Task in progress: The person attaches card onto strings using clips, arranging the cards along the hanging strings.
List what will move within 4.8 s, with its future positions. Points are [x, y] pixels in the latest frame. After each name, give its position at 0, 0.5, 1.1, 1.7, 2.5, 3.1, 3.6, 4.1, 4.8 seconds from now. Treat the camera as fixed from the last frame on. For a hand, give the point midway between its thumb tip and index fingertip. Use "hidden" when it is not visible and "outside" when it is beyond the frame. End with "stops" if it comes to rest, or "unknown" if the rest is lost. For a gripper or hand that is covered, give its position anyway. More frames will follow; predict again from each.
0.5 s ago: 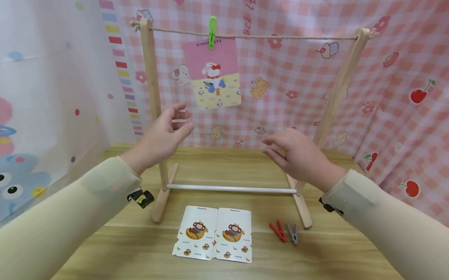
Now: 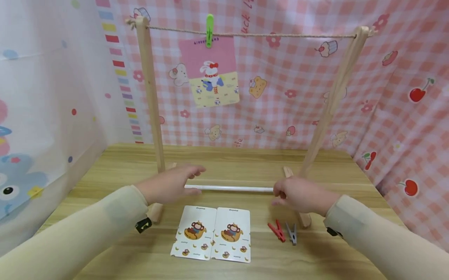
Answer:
red clothespin: [277, 231] [277, 231] [277, 231] [278, 231] [279, 228] [270, 212] [270, 212] [271, 213] [271, 206]
left hand: [204, 178] [201, 201] [198, 205] [196, 210] [198, 209] [197, 211] [197, 212] stops
right hand: [271, 200] [276, 215] [277, 220] [275, 221] [271, 220] [267, 213] [267, 213] [268, 213] [267, 208]

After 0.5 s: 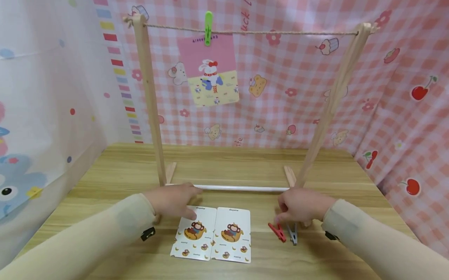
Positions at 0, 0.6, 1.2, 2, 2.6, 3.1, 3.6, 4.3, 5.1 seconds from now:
red clothespin: [278, 232] [278, 232] [278, 231] [280, 228] [270, 212] [270, 212] [271, 213] [272, 206] [266, 195]
left hand: [201, 201] [198, 205] [196, 210] [198, 209] [197, 211] [197, 212] stops
right hand: [277, 215] [277, 220] [275, 220] [271, 220] [268, 213] [267, 213] [268, 212] [267, 208] [261, 196]

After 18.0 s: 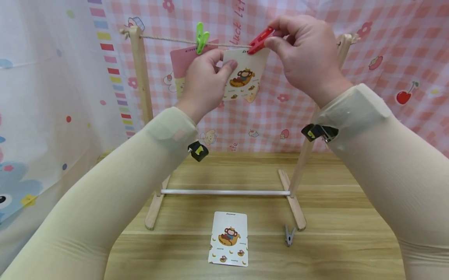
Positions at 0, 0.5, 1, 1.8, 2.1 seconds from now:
red clothespin: [260, 41] [258, 46] [256, 49] [255, 51] [254, 53]
right hand: [261, 42] [259, 46] [257, 49] [254, 51] [253, 51]

